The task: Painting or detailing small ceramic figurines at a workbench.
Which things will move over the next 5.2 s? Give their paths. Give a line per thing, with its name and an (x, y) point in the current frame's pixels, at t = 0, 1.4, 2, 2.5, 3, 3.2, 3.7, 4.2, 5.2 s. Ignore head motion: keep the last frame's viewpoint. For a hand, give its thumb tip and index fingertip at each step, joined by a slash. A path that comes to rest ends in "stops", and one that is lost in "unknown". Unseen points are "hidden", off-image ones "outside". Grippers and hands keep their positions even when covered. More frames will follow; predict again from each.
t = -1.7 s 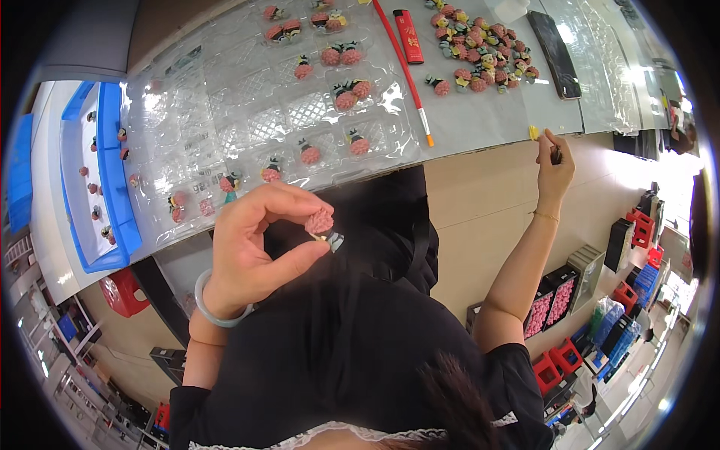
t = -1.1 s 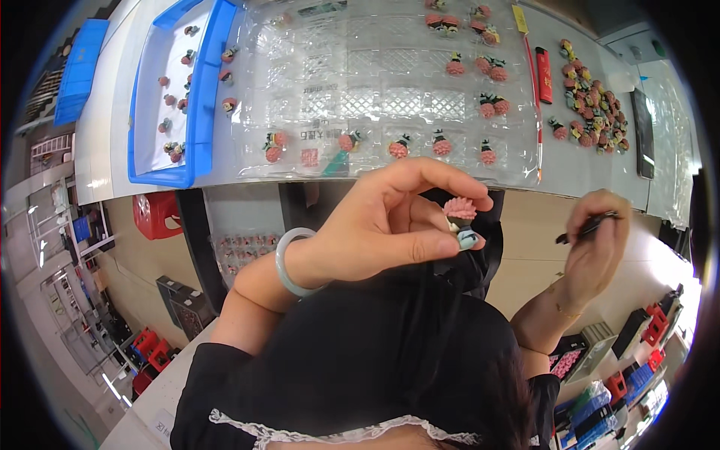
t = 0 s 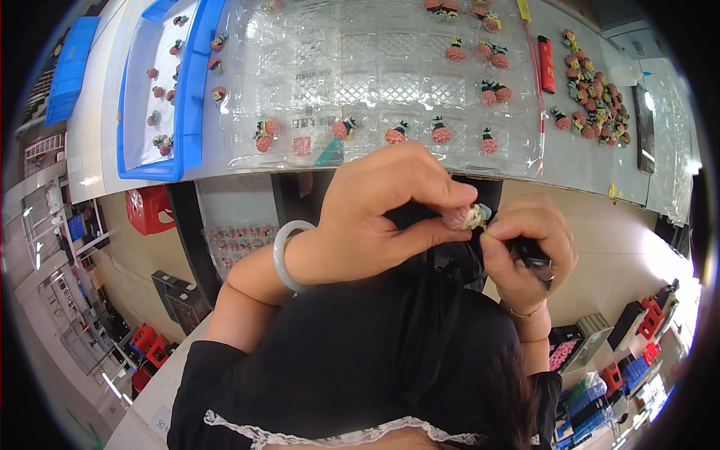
small pink-haired figurine: (468, 216) (453, 192) (461, 190) (466, 214) (475, 228) (476, 233) (478, 244) (482, 245) (444, 212)
black tweezers: (533, 259) (617, 219) (595, 220) (531, 214) (506, 252) (499, 253) (497, 260) (509, 264) (613, 239)
left hand: (452, 231)/(465, 205) (445, 215)/(450, 164) (451, 236)/(473, 155) (451, 252)/(480, 174) (454, 261)/(492, 198) (453, 268)/(494, 204) (452, 278)/(493, 217) (457, 292)/(502, 215) (438, 243)/(464, 178)
right hand: (482, 233)/(496, 228) (612, 189)/(614, 197) (629, 195)/(614, 189) (529, 210)/(520, 198) (461, 270)/(501, 234) (453, 265)/(496, 237) (457, 270)/(501, 248) (453, 276)/(501, 252) (621, 210)/(619, 211)

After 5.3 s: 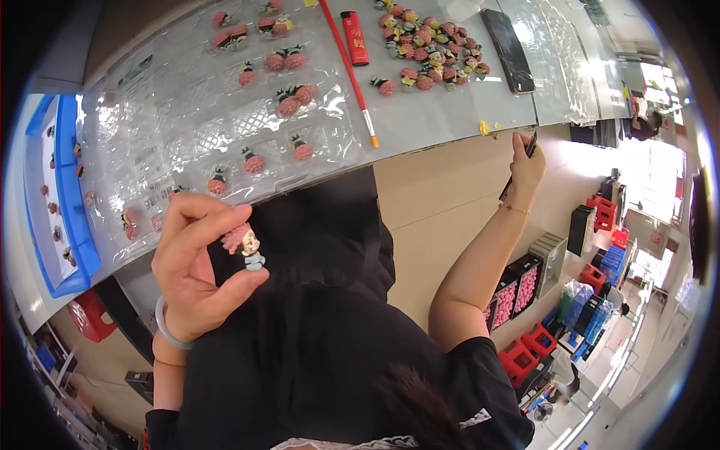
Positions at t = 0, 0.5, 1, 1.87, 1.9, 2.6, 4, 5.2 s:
small pink-haired figurine: (244, 244) (240, 238) (272, 206) (260, 200) (261, 200) (284, 222) (487, 71) (444, 105)
small pink-haired figurine: (178, 193) (178, 193) (178, 193) (178, 193) (178, 193) (178, 193) (166, 192) (272, 222)
black tweezers: (520, 165) (518, 130) (386, 194) (347, 198) (342, 203) (337, 206) (507, 87) (350, 230)
left hand: (262, 274)/(244, 211) (258, 267)/(241, 204) (286, 234)/(270, 178) (268, 223)/(261, 168) (267, 223)/(260, 168) (281, 245)/(273, 157) (169, 201)/(165, 195) (271, 257)/(253, 223)
right hand: (513, 135)/(514, 137) (502, 124)/(506, 129) (364, 187)/(372, 187) (287, 206)/(314, 184) (283, 211)/(311, 186) (292, 251)/(285, 199) (485, 86)/(491, 68) (291, 227)/(291, 214)

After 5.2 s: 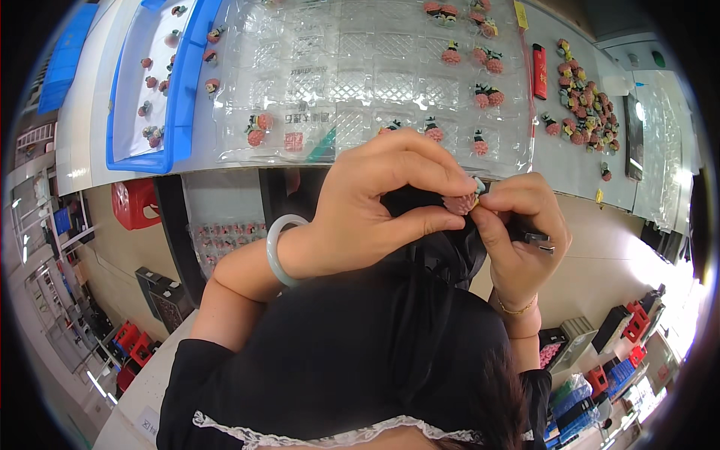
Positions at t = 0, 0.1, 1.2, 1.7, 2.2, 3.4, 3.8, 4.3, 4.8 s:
small pink-haired figurine: (466, 198) (466, 199) (469, 223) (467, 222) (470, 224) (476, 224) (469, 227) (470, 241) (469, 245)
black tweezers: (529, 236) (528, 236) (536, 266) (540, 263) (522, 261) (523, 261) (518, 268) (518, 275) (513, 277)
small yellow tape scrap: (475, 201) (475, 202) (492, 256) (501, 253) (531, 213) (520, 221) (515, 236) (515, 254) (510, 257)
left hand: (450, 228)/(461, 191) (449, 225)/(461, 192) (458, 227)/(486, 192) (455, 229)/(481, 196) (451, 252)/(465, 201) (462, 217)/(489, 205) (456, 202)/(486, 200) (462, 214)/(487, 223) (460, 219)/(482, 224)
right hand: (472, 210)/(487, 200) (471, 207)/(487, 201) (474, 262)/(494, 247) (480, 259)/(501, 245) (460, 258)/(524, 214) (464, 240)/(521, 210) (455, 259)/(515, 225) (447, 277)/(511, 238) (443, 277)/(509, 239)

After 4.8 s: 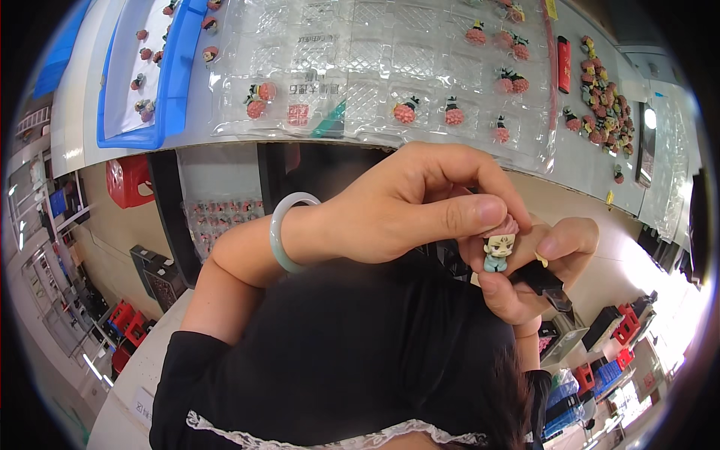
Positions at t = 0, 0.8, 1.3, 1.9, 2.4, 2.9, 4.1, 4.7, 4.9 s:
small pink-haired figurine: (499, 243) (491, 223) hidden hidden hidden hidden hidden hidden hidden
small pink-haired figurine: (405, 110) (405, 110) (405, 110) (405, 110) (405, 110) (414, 104) (487, 182) (513, 184) (525, 190)
black tweezers: (543, 282) (545, 254) (612, 233) (610, 235) (595, 234) (595, 220) (539, 234) (593, 227) (597, 232)
small yellow tape scrap: (542, 260) (536, 207) hidden hidden hidden hidden hidden hidden hidden
left hand: (499, 216)/(516, 222) (488, 199)/(503, 203) (104, 89)/(108, 83) (188, 46)/(185, 29) (229, 52)/(228, 34) (403, 115)/(399, 105) (469, 202)/(488, 159) (457, 204)/(479, 155) (463, 211)/(486, 157)
right hand: (466, 275)/(545, 242) (504, 235)/(538, 198) (638, 214)/(633, 210) (613, 203)/(609, 207) (603, 200)/(603, 215) (612, 193)/(606, 200) (486, 189)/(499, 172) (574, 196)/(582, 192) (598, 199)/(600, 199)

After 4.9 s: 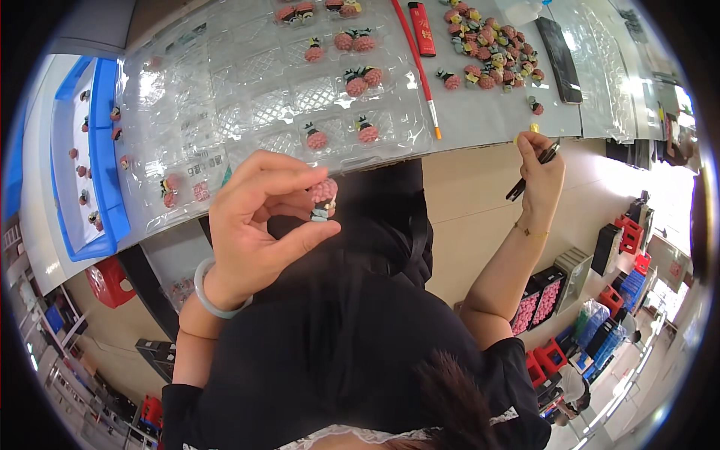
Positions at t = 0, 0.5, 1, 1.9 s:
small pink-haired figurine: (323, 199) (342, 199) (345, 211) (347, 226)
black tweezers: (533, 171) (539, 168) (523, 170) (483, 179)
left hand: (331, 226)/(322, 172) (339, 234)/(333, 171) (331, 261)/(327, 188) (338, 289)/(331, 201)
right hand: (520, 138)/(523, 137) (520, 136)/(533, 142) (523, 130)/(523, 134) (481, 141)/(475, 137)

